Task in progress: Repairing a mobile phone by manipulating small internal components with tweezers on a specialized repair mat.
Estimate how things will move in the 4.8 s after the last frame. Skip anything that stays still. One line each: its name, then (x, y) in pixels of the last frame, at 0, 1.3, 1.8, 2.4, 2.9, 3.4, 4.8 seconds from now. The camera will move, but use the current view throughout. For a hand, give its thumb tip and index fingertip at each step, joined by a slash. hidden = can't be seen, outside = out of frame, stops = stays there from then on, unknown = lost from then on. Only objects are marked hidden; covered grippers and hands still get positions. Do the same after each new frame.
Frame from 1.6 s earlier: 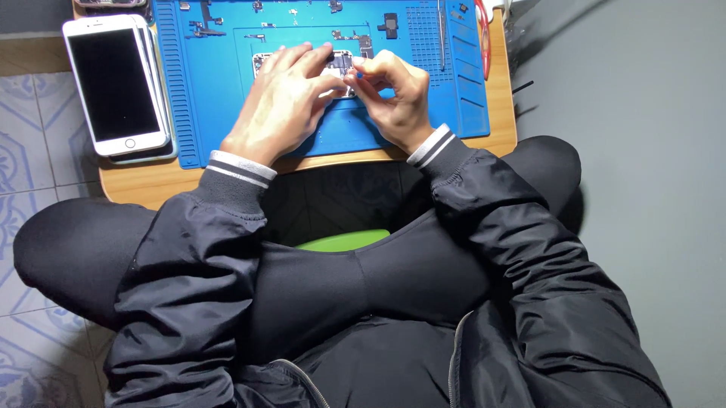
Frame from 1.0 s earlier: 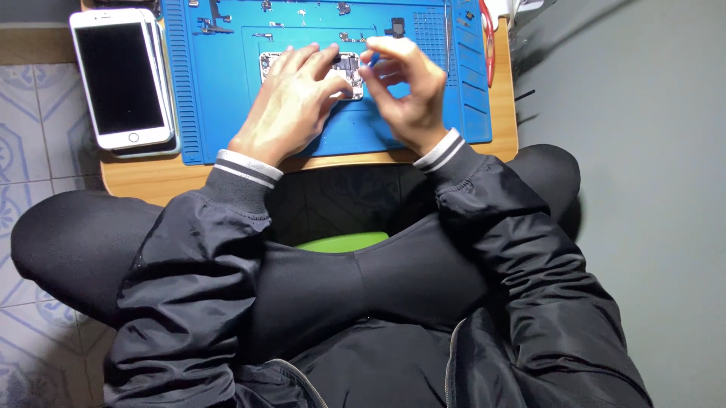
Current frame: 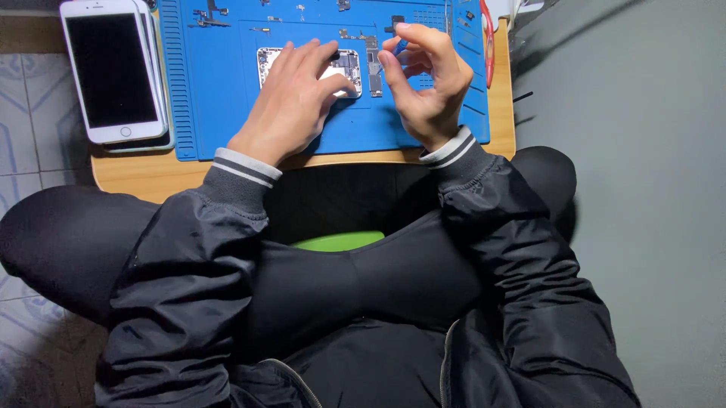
small blue screwdriver: (399, 48) (399, 56) (405, 51) (397, 56) (405, 53) (388, 49) outside
left hand: (332, 95)/(349, 91) (336, 93)/(352, 84) (331, 95)/(352, 90) (343, 94)/(347, 87) (346, 93)/(347, 83) (343, 94)/(347, 86) (334, 100)/(332, 93)
right hand: (382, 53)/(398, 30) (392, 53)/(405, 37) (396, 48)/(409, 30) (387, 52)/(406, 31) (389, 45)/(405, 55) (386, 46)/(401, 58) outside

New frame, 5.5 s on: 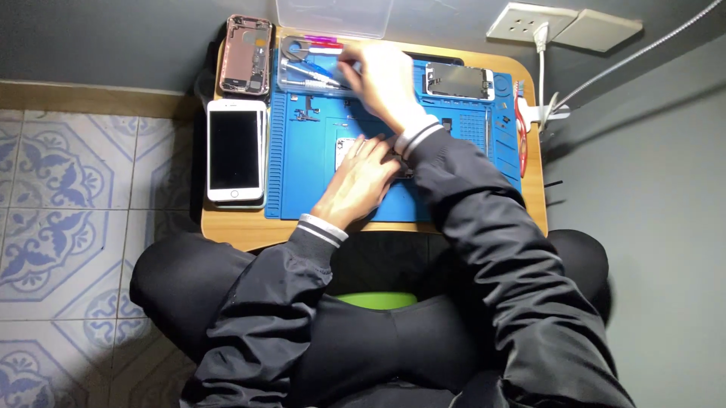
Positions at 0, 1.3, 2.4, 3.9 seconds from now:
curved metal tweezers: (488, 135) (493, 127) (469, 144) (460, 156)
left hand: (391, 177)/(395, 169) (392, 178)/(400, 173) (397, 166)/(401, 157) (415, 173)/(413, 167)
right hand: (338, 64)/(344, 62) (490, 131)/(484, 121) (445, 145)/(439, 137) (435, 155)/(429, 155)

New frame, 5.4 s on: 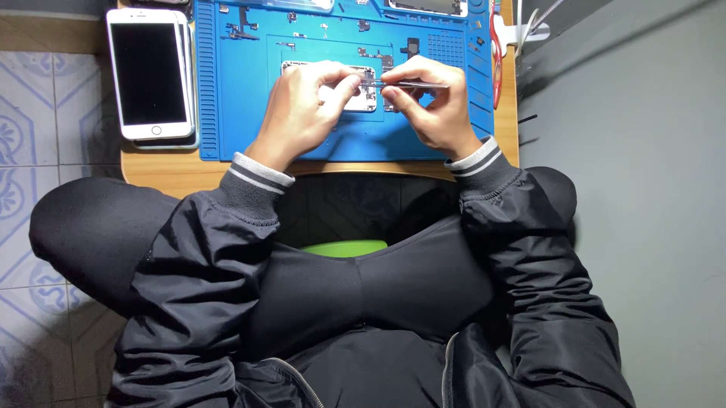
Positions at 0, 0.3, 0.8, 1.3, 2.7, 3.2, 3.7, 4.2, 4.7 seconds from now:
curved metal tweezers: (405, 84) (403, 94) (404, 86) (400, 86) (343, 113) (341, 114) (420, 77) (422, 70) (416, 75)
left hand: (359, 77)/(363, 86) (363, 81)/(369, 97) (362, 83)/(345, 108) (342, 73)/(329, 94) (267, 37)/(293, 51) (279, 47)/(301, 55) (349, 77)/(351, 72) (367, 80)/(375, 80) (359, 78)/(366, 95)
right hand: (384, 88)/(382, 82) (375, 101)/(373, 92) (381, 89)/(377, 86) (375, 90)/(372, 80) (325, 122)/(327, 118) (324, 121)/(323, 120) (401, 76)/(400, 77) (403, 71)/(403, 71) (397, 75)/(396, 76)

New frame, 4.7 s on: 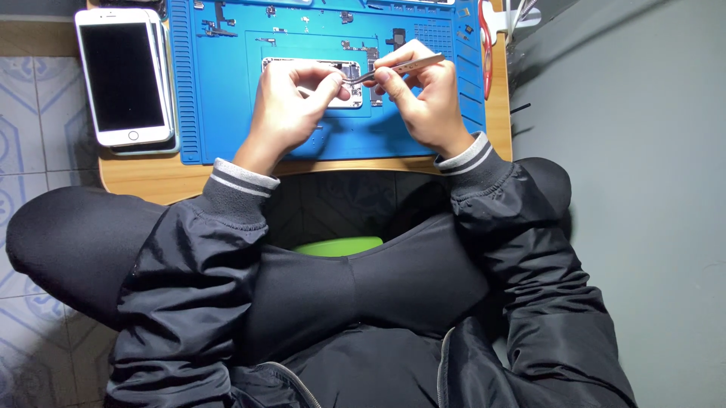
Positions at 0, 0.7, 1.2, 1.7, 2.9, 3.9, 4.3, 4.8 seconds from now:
curved metal tweezers: (398, 69) (391, 59) (389, 77) stops
tiny phone component: (345, 82) (331, 66) (343, 68) (346, 71) (345, 70) (354, 77) stops
left hand: (340, 74)/(349, 91) (326, 59)/(333, 71) (340, 65)/(348, 77) (342, 69)/(349, 78) (340, 66)/(347, 73) (350, 79)/(357, 86) stops
right hand: (379, 70)/(378, 71) (375, 85)/(382, 50) (373, 80)/(365, 62) (370, 85)/(368, 74) (379, 80)/(372, 73) (386, 80)/(376, 72) stops

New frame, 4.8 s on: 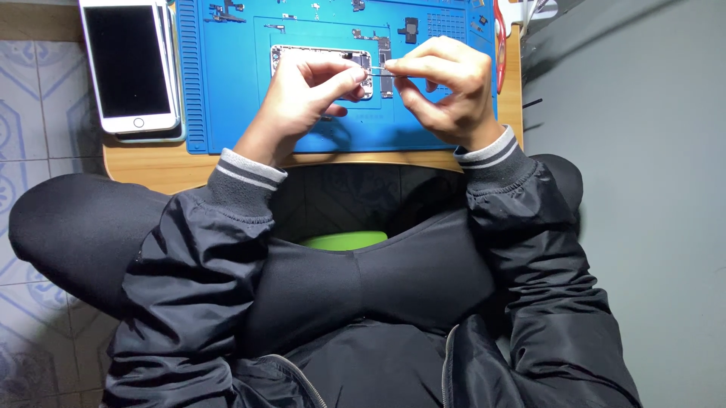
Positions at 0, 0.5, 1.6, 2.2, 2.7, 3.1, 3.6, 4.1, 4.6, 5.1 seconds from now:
curved metal tweezers: (400, 73) (401, 75) (398, 71) (399, 72) (405, 87) (405, 91) (410, 96) (407, 95) (410, 71) (404, 81)
left hand: (363, 71)/(367, 80) (363, 75)/(366, 83) (363, 69)/(369, 79) (362, 70)/(367, 80) (375, 100)/(380, 101) (374, 99)/(381, 98) (379, 92)/(384, 82) (376, 95)/(376, 88) (364, 74)/(369, 77) (368, 83)/(370, 89)
right hand: (401, 77)/(388, 65) (399, 79)/(387, 68) (394, 72)/(388, 65) (397, 73)/(389, 68) (383, 95)/(379, 91) (386, 93)/(378, 90) (383, 89)/(384, 85) (375, 91)/(383, 88) (403, 75)/(397, 64) (394, 83)/(390, 72)

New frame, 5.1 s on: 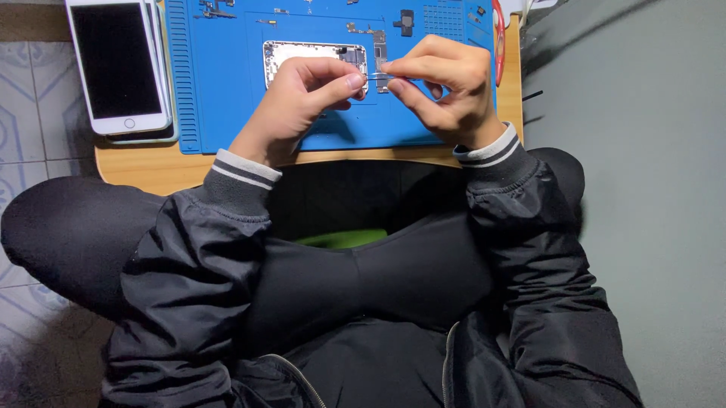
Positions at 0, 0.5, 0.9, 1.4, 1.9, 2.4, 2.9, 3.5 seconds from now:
right hand: (388, 78)/(384, 67) (390, 84)/(384, 75) (386, 85)/(384, 71) (384, 81)/(386, 69) (383, 80)/(383, 68) (382, 81)/(381, 69) (377, 81)/(375, 69) (370, 89)/(371, 83)

